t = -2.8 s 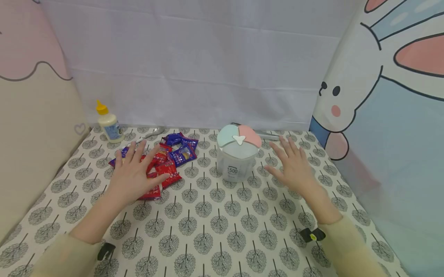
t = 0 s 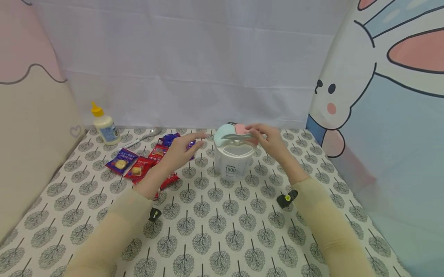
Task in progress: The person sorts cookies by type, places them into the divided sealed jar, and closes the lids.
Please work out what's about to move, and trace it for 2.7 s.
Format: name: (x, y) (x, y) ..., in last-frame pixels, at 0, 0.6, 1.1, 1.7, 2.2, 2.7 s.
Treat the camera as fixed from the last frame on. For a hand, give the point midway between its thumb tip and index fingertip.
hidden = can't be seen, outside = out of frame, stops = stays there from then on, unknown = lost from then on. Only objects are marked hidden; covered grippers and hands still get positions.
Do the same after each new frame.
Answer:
red cookie packet: (169, 180) (169, 180) (169, 180) (167, 174) (167, 174) (167, 161)
left hand: (204, 140) (187, 142) (168, 142) (166, 167) (166, 168) (169, 151)

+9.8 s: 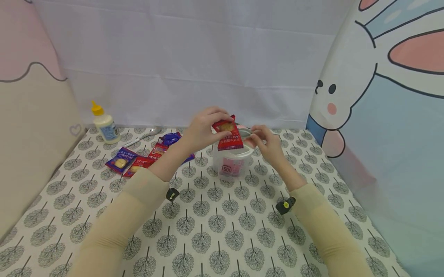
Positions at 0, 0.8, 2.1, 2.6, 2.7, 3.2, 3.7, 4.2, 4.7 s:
red cookie packet: (228, 134) (234, 139) (235, 149) (232, 161) (233, 168) stops
left hand: (231, 128) (236, 135) (229, 152) (228, 159) (228, 159) (208, 149) (163, 153) (143, 160) (143, 163)

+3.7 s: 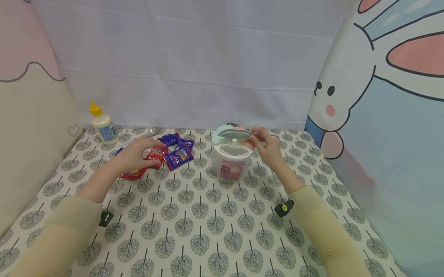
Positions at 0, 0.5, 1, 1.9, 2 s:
red cookie packet: (135, 172) (137, 167) (136, 168) (156, 157) (160, 154)
left hand: (161, 154) (141, 161) (142, 164) (158, 154) (164, 150)

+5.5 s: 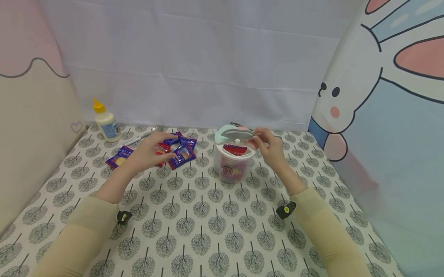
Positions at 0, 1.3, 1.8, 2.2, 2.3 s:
left hand: (176, 147) (161, 149) (155, 144) (163, 140) (165, 138)

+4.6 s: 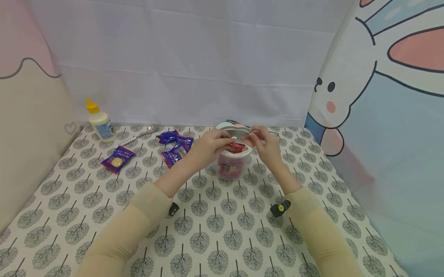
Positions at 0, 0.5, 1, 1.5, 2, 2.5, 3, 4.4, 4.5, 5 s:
left hand: (231, 144) (231, 150) (230, 155) (218, 141) (217, 144) (217, 149) (216, 151) (213, 140) (213, 142) (213, 147)
right hand: (249, 132) (249, 132) (249, 132) (249, 132) (249, 142) (247, 149) (245, 151) (244, 148) (245, 147) (248, 143)

